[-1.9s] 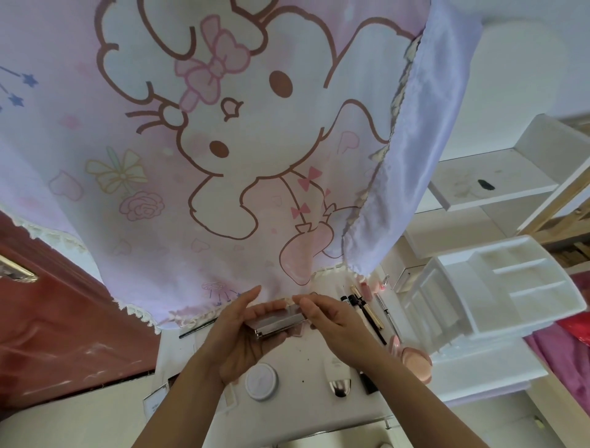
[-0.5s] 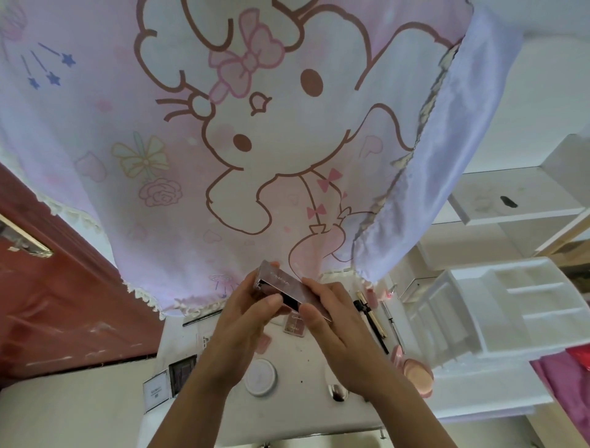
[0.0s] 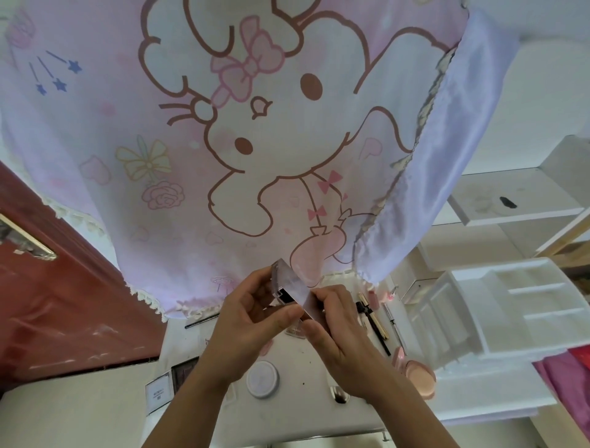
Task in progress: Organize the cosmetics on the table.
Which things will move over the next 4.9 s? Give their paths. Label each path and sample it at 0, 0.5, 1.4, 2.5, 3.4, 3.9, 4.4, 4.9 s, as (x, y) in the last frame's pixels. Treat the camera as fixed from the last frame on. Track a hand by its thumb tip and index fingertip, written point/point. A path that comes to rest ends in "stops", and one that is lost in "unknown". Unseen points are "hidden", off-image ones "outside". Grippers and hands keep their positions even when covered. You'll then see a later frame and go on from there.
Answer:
silver mirrored powder compact: (295, 292) (297, 306) (295, 297) (289, 283) (293, 290) (305, 303) (313, 306) (316, 329)
left hand: (297, 311)/(290, 270) (309, 334)/(301, 277) (297, 285)/(312, 290) (290, 288)/(291, 261) (297, 298)/(295, 261) (278, 297)/(297, 290) (280, 310)/(290, 289) (292, 335)/(293, 328)
right hand: (305, 317)/(307, 312) (311, 316)/(305, 284) (302, 332)/(287, 276) (314, 301)/(299, 275) (313, 313)/(300, 280) (336, 302)/(329, 330) (351, 292)/(356, 330) (345, 301)/(354, 333)

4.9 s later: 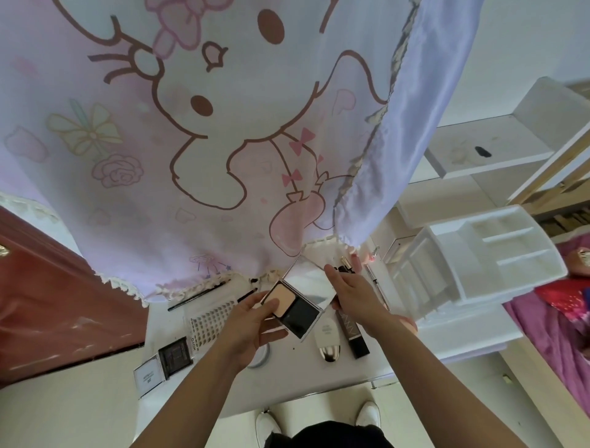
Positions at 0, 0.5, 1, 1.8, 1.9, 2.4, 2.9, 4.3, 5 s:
silver mirrored powder compact: (301, 297) (297, 321) (328, 289) (318, 259) stops
tan four-pan makeup palette: hidden (302, 277) (302, 277) (296, 298) (296, 298) (297, 299) (294, 319) (289, 327) (289, 327)
reddish-brown cosmetic pen with clear cap: hidden (322, 296) (322, 296) (322, 296) (322, 296) (322, 296) (320, 302) (304, 296) (277, 290)
black eyeliner pen: hidden (323, 294) (323, 294) (323, 294) (323, 294) (323, 294) (315, 295) (305, 291) (316, 308)
left hand: (277, 304)/(278, 298) (279, 337)/(278, 336) (284, 309)/(287, 300) (295, 326)/(298, 304) (295, 326)/(298, 304) (293, 326)/(299, 302) (291, 337)/(298, 317) (279, 295)/(283, 299) (252, 281)/(247, 276)
right hand: (327, 265)/(338, 296) (319, 308)/(319, 321) (349, 289)/(344, 292) (337, 253)/(336, 250) (339, 259)/(337, 256) (339, 262)/(340, 253) (325, 304)/(328, 298) (314, 307)/(309, 305) (330, 314)/(320, 314)

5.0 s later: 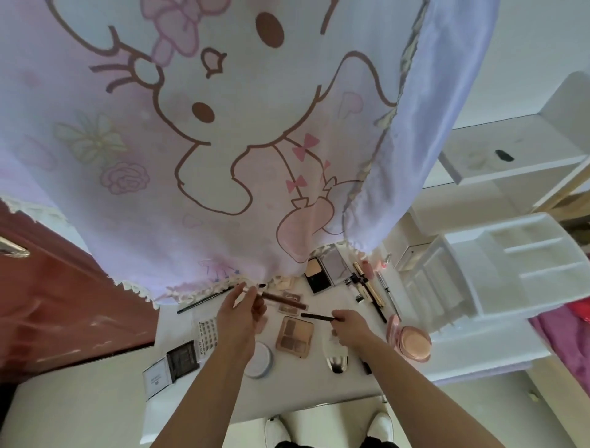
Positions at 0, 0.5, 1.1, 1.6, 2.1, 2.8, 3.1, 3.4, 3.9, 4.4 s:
reddish-brown cosmetic pen with clear cap: (279, 299) (286, 289) (297, 296) (298, 295) (296, 294) (378, 317) (362, 317) (355, 313) stops
black eyeliner pen: (321, 318) (300, 328) (304, 333) (306, 333) (307, 336) (316, 326) (307, 331) (303, 334) (304, 330) (307, 277)
left hand: (256, 289)/(251, 283) (262, 285)/(261, 280) (269, 281)/(267, 281) (271, 278)/(270, 276) (264, 277)/(263, 278) (321, 348)/(318, 323) (311, 362)/(313, 334) (293, 355)/(308, 329) (304, 337)/(299, 332) (295, 280)/(293, 271)
right hand: (336, 324)/(327, 323) (314, 280)/(298, 301) (303, 302)/(307, 301) (317, 287)/(305, 304) (317, 299)/(310, 303) (385, 328)/(382, 328) (371, 328)/(374, 329) (380, 352)/(375, 335) (356, 328)/(350, 319) (340, 260)/(332, 284)

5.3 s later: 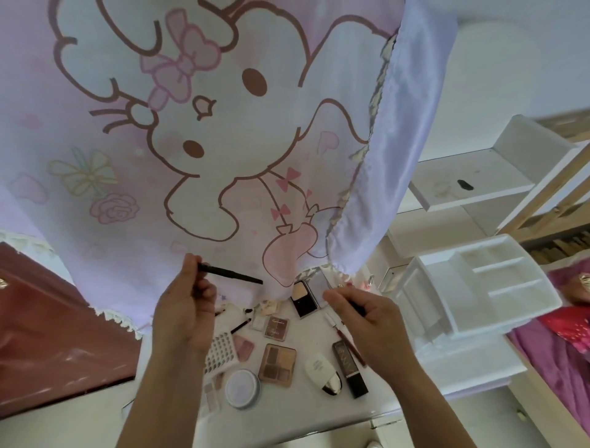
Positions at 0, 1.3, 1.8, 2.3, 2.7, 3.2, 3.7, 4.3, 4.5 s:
black eyeliner pen: (230, 273) (296, 310) (301, 323) (309, 323) (312, 326) (317, 329) stops
short black eyeliner cap: (356, 307) (338, 296) (348, 322) (343, 339) (329, 326) stops
white oval bottle: (321, 371) (321, 371) (321, 371) (321, 371) (321, 371) (321, 371) (316, 376) (281, 382) (280, 378)
shiny metallic bottle cap: (333, 386) (333, 386) (333, 386) (333, 386) (333, 386) (333, 386) (319, 382) (299, 375) (299, 367)
left hand: (194, 256)/(204, 258) (287, 320)/(293, 312) (302, 339)/(303, 343) (314, 340)/(315, 347) (314, 340)/(313, 345) (310, 337)/(315, 340) (282, 380)/(288, 370) (273, 366)/(275, 381) (273, 363)/(282, 379)
right hand: (328, 291)/(320, 303) (332, 290)/(323, 292) (350, 329)/(348, 323) (343, 340)/(342, 333) (328, 324)/(329, 320) (343, 338)/(338, 339) (322, 403)/(325, 372) (287, 394)/(299, 364) (290, 387)/(299, 359)

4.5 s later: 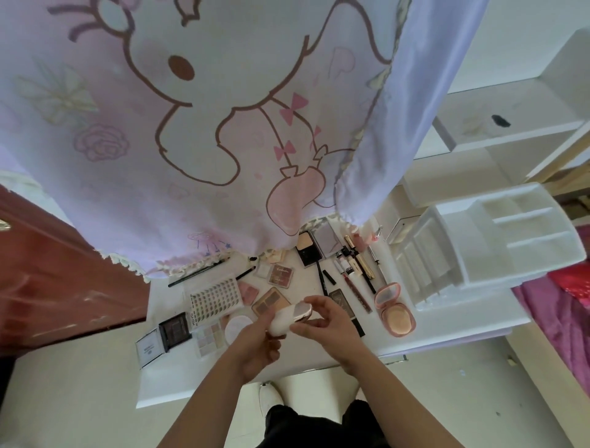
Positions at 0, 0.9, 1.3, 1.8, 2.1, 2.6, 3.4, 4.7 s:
tan four-pan makeup palette: (270, 304) (270, 304) (270, 304) (270, 304) (270, 304) (270, 304) hidden (193, 303)
white oval bottle: (283, 321) (273, 308) (275, 302) (274, 303) (266, 300) (278, 297) (300, 285) (304, 285)
shiny metallic bottle cap: (302, 311) (291, 309) (293, 303) (296, 305) (316, 296) (329, 311) (318, 312) (304, 315)
left hand: (277, 307)/(285, 322) (258, 289)/(267, 305) (254, 277)/(265, 290) (250, 281)/(263, 292) (245, 283)/(261, 295) (283, 306)/(276, 296) (293, 298)/(285, 283) (196, 353)/(192, 340)
right hand: (293, 329)/(302, 304) (297, 311)/(284, 303) (292, 293)/(285, 301) (298, 291)/(289, 302) (316, 291)/(321, 277) (325, 322)/(325, 305) (318, 324)/(320, 310) (263, 306)/(269, 303)

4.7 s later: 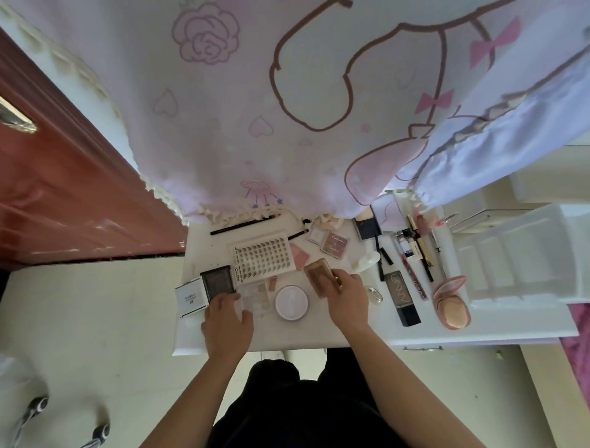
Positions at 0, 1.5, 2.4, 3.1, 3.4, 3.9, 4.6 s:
tan four-pan makeup palette: (322, 277) (371, 332) (415, 316) (403, 313) (371, 313) (230, 254) (193, 230)
long thin black makeup pencil: (244, 224) (244, 224) (244, 224) (244, 224) (244, 224) (244, 224) (259, 227)
left hand: (244, 312)/(238, 298) (310, 270)/(317, 270) (357, 294)/(325, 231) (350, 302)/(319, 245) (297, 272)/(309, 278) (218, 274)/(223, 268) (188, 254)/(188, 255)
right hand: (325, 276)/(328, 273) (323, 311)/(331, 266) (345, 271)/(330, 259) (394, 239)/(370, 241) (377, 247)/(361, 247) (290, 252)/(285, 245) (270, 232)/(261, 219)

